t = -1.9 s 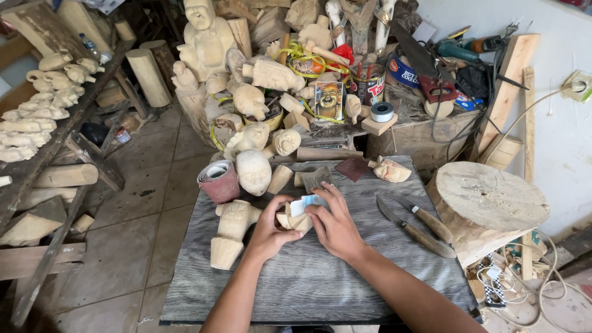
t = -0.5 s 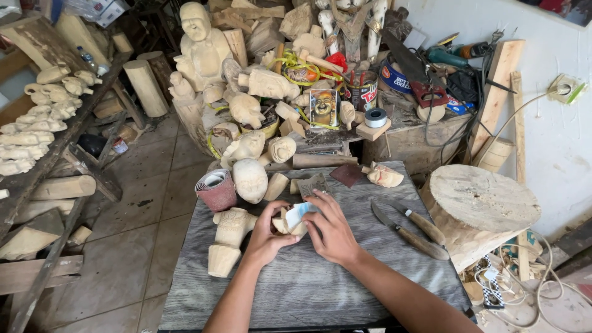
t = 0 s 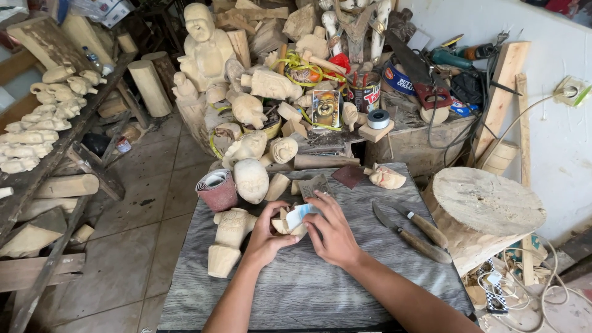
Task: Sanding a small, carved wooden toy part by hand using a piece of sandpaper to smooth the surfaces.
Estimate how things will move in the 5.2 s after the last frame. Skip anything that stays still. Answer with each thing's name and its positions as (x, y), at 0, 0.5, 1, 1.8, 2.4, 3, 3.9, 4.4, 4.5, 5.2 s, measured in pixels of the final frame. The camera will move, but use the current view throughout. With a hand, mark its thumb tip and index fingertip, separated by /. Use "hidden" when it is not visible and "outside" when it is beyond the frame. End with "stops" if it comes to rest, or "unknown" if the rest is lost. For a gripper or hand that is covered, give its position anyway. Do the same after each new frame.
white and blue-backed sandpaper piece: (300, 215) (299, 215) (301, 213) (296, 216) (307, 205) (307, 207) (304, 209) (304, 210) (302, 212) (300, 219)
right hand: (306, 222)/(305, 221) (304, 226)/(303, 221) (302, 228)/(297, 211) (300, 232)/(294, 211) (308, 223)/(305, 202) (308, 224)/(304, 204) (305, 225)/(302, 207) (306, 227)/(303, 209) (303, 229)/(299, 212) (302, 235)/(297, 218)

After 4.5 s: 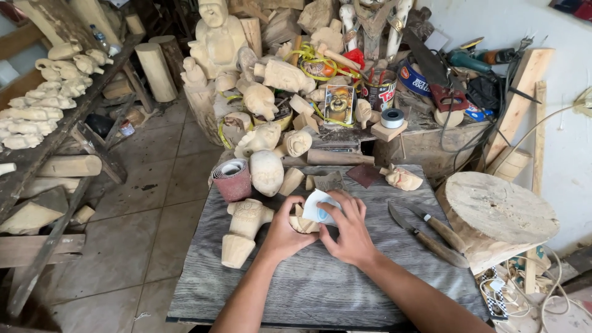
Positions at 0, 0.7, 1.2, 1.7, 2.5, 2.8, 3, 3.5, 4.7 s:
right hand: (320, 224)/(317, 206) (319, 230)/(315, 213) (321, 226)/(317, 210) (324, 222)/(322, 205) (327, 218)/(326, 202) (320, 226)/(317, 209) (329, 218)/(328, 200) (326, 220)/(325, 202) (325, 222)/(322, 204)

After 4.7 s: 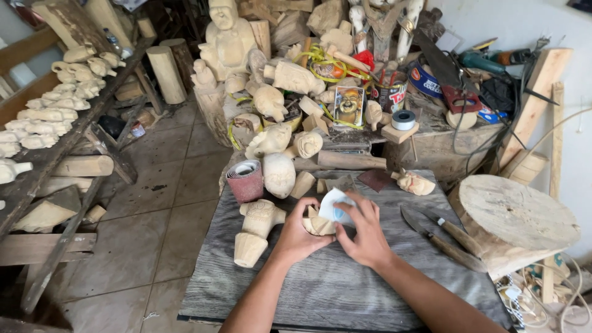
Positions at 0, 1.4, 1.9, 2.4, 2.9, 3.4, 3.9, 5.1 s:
white and blue-backed sandpaper piece: (337, 205) (340, 205) (340, 204) (338, 206) (335, 207) (333, 209) (334, 208) (328, 218)
right hand: (337, 223)/(335, 205) (339, 222)/(338, 204) (341, 222)/(340, 204) (339, 223)/(338, 206) (337, 225)/(334, 210) (334, 226)/(333, 209) (336, 226)/(334, 208) (330, 232)/(327, 215)

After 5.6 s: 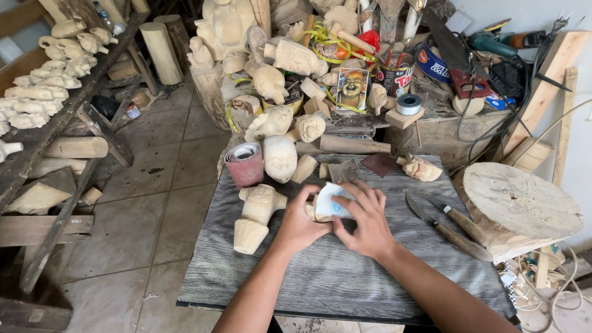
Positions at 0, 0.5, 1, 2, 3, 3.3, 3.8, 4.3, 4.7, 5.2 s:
white and blue-backed sandpaper piece: (333, 202) (335, 198) (335, 201) (344, 190) (350, 190) (351, 193) stops
left hand: (336, 225)/(326, 194) (336, 226)/(331, 194) (334, 224)/(329, 193) (329, 229)/(318, 189) (330, 226)/(316, 187) (331, 225)/(315, 188) (330, 221)/(321, 184) (327, 217)/(325, 186) (333, 229)/(324, 191) (331, 220)/(332, 191)
right hand: (334, 217)/(332, 200) (337, 215)/(335, 198) (337, 219)/(332, 202) (342, 208)/(342, 190) (348, 206)/(347, 188) (346, 208)/(350, 188) (337, 215)/(348, 197) (340, 214)/(350, 196) (342, 209)/(354, 190) (344, 209)/(353, 190)

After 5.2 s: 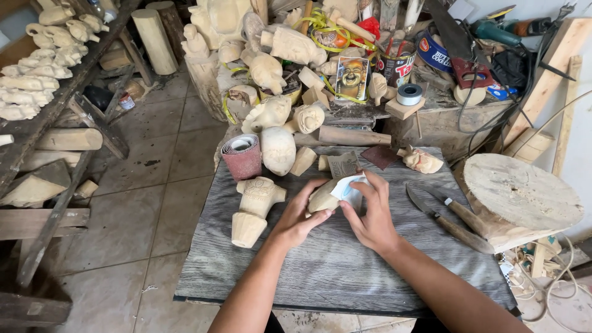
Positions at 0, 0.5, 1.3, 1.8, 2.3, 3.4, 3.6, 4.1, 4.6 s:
white and blue-backed sandpaper piece: (349, 189) (344, 192) (348, 188) (348, 188) (337, 196) (355, 175) (340, 192) (341, 191) (339, 196)
right hand: (343, 202)/(353, 183) (341, 204)/(347, 184) (345, 200)/(347, 182) (346, 201)/(345, 183) (337, 209)/(332, 194) (354, 194)/(355, 176) (339, 207)/(336, 189) stops

